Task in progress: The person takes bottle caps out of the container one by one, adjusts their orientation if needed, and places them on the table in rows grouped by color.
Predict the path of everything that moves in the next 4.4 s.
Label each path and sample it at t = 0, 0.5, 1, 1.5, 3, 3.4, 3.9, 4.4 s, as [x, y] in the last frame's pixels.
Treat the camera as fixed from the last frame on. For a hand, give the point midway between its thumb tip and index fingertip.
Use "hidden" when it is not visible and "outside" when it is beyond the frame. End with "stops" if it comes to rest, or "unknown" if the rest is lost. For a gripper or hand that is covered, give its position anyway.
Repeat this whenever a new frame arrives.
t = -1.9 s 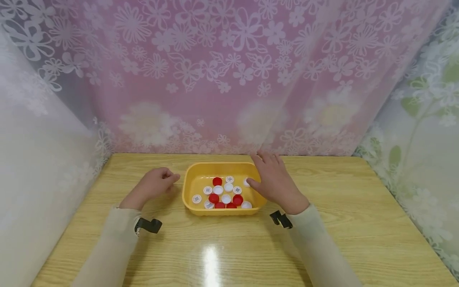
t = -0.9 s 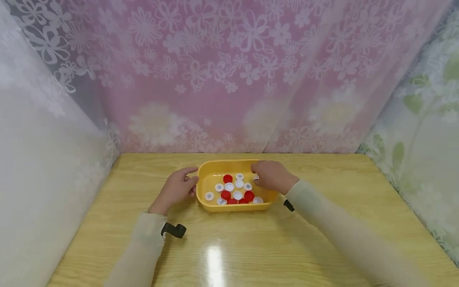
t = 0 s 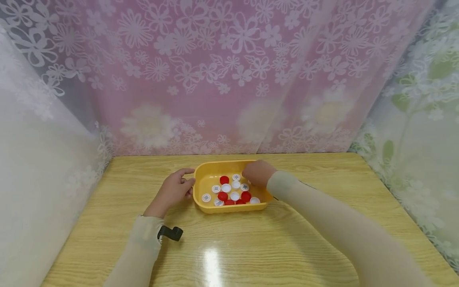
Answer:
white bottle cap with pink and purple print: hidden hidden hidden hidden [213, 204] [204, 228] [201, 243] [201, 245]
left hand: [201, 175] [201, 174] [206, 185] [207, 192] stops
right hand: [254, 182] [254, 184] [252, 186] [252, 186] [214, 203] [205, 229] [205, 243] [206, 245]

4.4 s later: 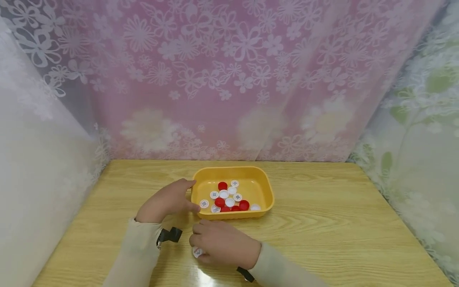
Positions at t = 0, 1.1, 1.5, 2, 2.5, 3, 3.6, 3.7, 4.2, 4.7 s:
right hand: [202, 252] [204, 248] [204, 250] [238, 204] [260, 205] [259, 202] [258, 201] [257, 200] [254, 198] [253, 198]

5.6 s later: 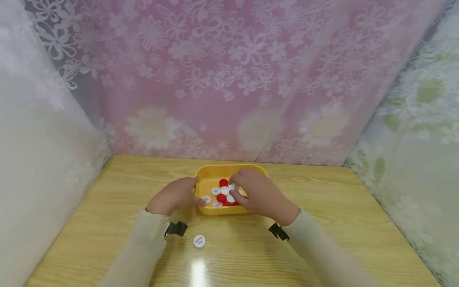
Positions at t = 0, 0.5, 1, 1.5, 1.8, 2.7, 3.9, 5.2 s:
white bottle cap with green logo: [233, 187] [218, 229] [214, 240] stops
right hand: [235, 191] [222, 231] [218, 242] [216, 243] [217, 243] [219, 244] [244, 167] [239, 198]

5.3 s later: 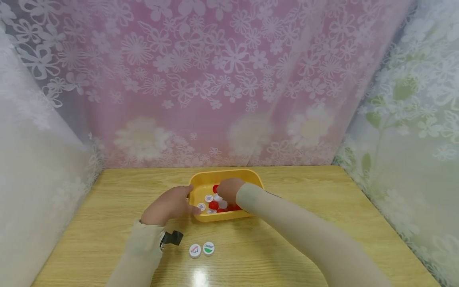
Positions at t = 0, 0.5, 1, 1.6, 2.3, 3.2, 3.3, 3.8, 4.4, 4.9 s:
white bottle cap with QR code: hidden hidden [224, 198] [229, 189] [238, 202] [221, 243] stops
right hand: [232, 202] [231, 204] [231, 199] [233, 189] [239, 204] [226, 244] [225, 245] stops

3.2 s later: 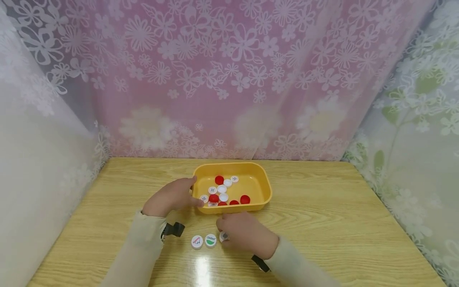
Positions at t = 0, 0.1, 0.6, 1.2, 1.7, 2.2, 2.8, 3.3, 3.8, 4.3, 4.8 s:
right hand: [228, 239] [228, 239] [228, 239] [228, 242] [228, 242] [226, 223] [241, 171] [240, 179] [239, 181] [234, 182] [236, 185]

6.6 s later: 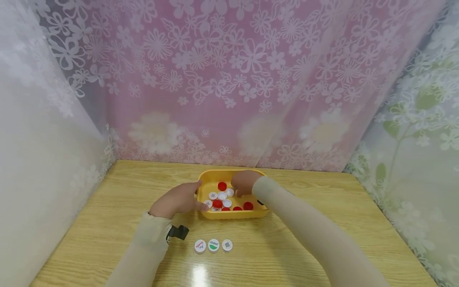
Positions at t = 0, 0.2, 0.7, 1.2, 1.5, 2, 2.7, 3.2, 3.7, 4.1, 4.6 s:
white bottle cap with QR code: hidden [235, 181] [243, 198] [240, 236] [237, 240] stops
right hand: [242, 194] [239, 184] [245, 199] [244, 238] [243, 241] [242, 240] [242, 243] [241, 245] [241, 245] [238, 234] [234, 202]

